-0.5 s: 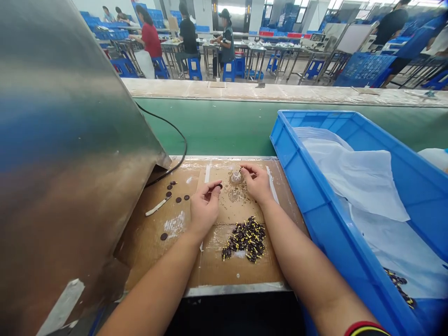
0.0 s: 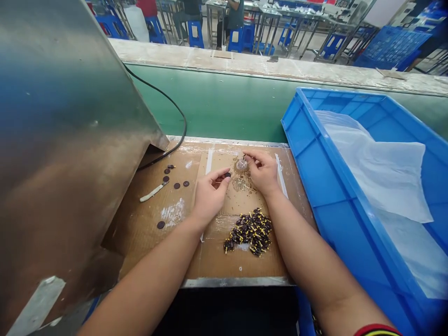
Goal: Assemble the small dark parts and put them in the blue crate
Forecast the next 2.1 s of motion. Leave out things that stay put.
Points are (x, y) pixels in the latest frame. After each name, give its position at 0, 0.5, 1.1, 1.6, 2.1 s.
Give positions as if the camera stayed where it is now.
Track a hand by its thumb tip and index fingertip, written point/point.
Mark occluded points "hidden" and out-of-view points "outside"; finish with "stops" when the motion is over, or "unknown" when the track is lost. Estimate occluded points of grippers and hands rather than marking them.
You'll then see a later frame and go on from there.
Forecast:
small black component with yellow tips: (244, 156) (245, 156) (256, 153) (239, 174) (239, 180)
left hand: (231, 178)/(230, 169) (231, 178)/(231, 169) (231, 177)/(229, 168) (235, 179)/(232, 172) (224, 175)/(222, 174)
right hand: (248, 157)/(244, 153) (248, 157)/(243, 153) (260, 154)/(257, 152) (242, 171)/(241, 171) (243, 176)/(242, 172)

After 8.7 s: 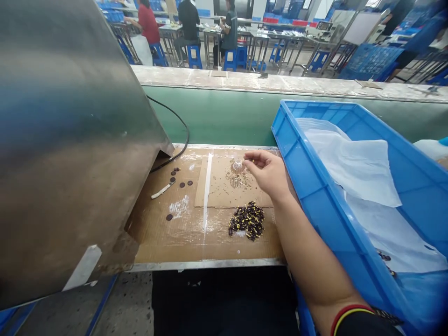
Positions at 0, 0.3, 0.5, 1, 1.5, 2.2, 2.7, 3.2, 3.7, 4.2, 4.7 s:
small black component with yellow tips: (243, 161) (255, 156) (254, 156) (257, 153) (253, 153) (248, 154) (239, 157) stops
right hand: (245, 164)/(245, 158) (256, 157)/(254, 156) (253, 160)/(251, 156) (257, 154)/(256, 149) (252, 155)/(252, 154) (248, 155)/(247, 148) (242, 157)/(239, 154) stops

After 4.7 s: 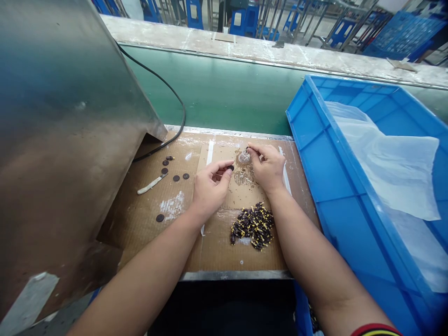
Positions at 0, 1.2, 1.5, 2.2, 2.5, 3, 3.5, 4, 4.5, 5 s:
small dark round disc: (231, 168) (230, 168) (230, 167) (230, 165) (233, 166) (220, 163) (222, 164) (224, 165) (228, 167) (236, 162)
small black component with yellow tips: (248, 149) (253, 144) (260, 142) (239, 169) (245, 168) (236, 168) (231, 167) (230, 166) (230, 168) (238, 163)
left hand: (232, 171)/(234, 163) (231, 172)/(233, 163) (232, 171)/(231, 161) (229, 168)/(230, 163) (232, 173)/(235, 166) (221, 163)/(220, 163) (222, 165)/(220, 164) (223, 166)/(220, 164) (227, 168)/(224, 166) (233, 172)/(234, 161)
right hand: (252, 150)/(247, 146) (257, 147)/(254, 142) (263, 144)/(261, 143) (243, 166)/(243, 166) (251, 162)/(250, 163) (241, 171)/(242, 169) (234, 175)/(233, 165) (234, 174)/(232, 166) (235, 175)/(230, 171) (244, 169)/(239, 161)

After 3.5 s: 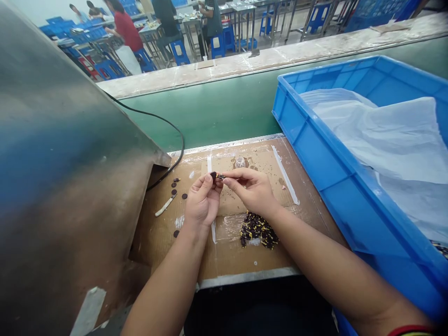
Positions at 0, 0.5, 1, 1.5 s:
small dark round disc: (214, 175) (215, 176) (219, 177) (226, 171)
left hand: (213, 177)/(212, 176) (214, 177)/(213, 176) (218, 178)/(216, 177) (226, 180)/(225, 171)
right hand: (225, 183)/(222, 175) (224, 182)/(222, 175) (226, 182)/(220, 180) (233, 175)/(227, 170)

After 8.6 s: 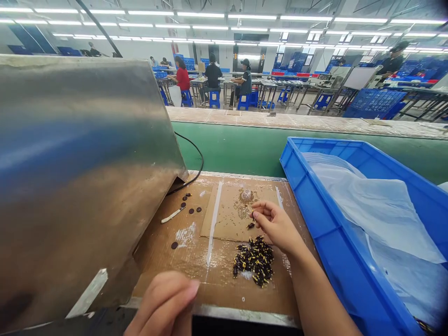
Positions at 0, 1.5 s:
small black component with yellow tips: (252, 214) (249, 188)
left hand: (189, 295)/(195, 291) (233, 201)/(234, 196)
right hand: (253, 213)/(251, 208) (252, 187)/(250, 185)

